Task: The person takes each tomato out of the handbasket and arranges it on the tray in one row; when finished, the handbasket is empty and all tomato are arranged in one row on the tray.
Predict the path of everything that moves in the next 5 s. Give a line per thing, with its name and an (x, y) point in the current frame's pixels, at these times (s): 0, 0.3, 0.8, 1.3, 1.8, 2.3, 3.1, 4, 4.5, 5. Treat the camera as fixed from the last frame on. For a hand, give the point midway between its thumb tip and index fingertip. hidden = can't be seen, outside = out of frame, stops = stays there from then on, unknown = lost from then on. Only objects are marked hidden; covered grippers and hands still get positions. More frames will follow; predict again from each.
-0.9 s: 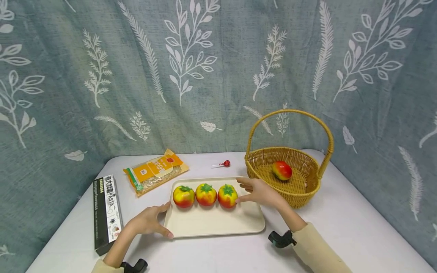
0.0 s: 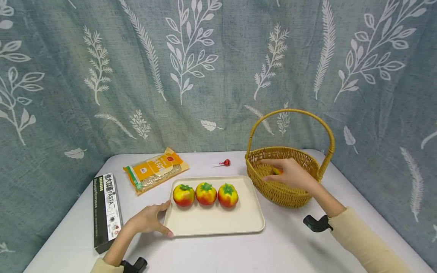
red and yellow tomato: (281, 171) (281, 171) (281, 171) (281, 171) (282, 170) (282, 169) (283, 162) (277, 162) (274, 163) (266, 171)
right hand: (265, 169) (269, 168) (275, 164) (277, 162) (278, 164) (281, 164) (283, 157) (284, 156) (284, 158) (276, 168)

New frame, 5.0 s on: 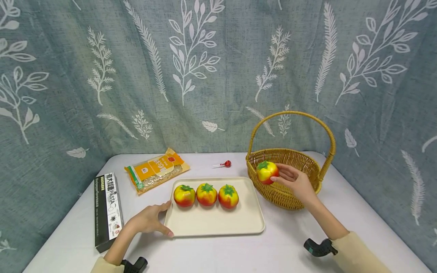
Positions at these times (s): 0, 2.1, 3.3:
red and yellow tomato: (267, 172) (254, 208) (249, 197)
right hand: (277, 169) (260, 202) (257, 194)

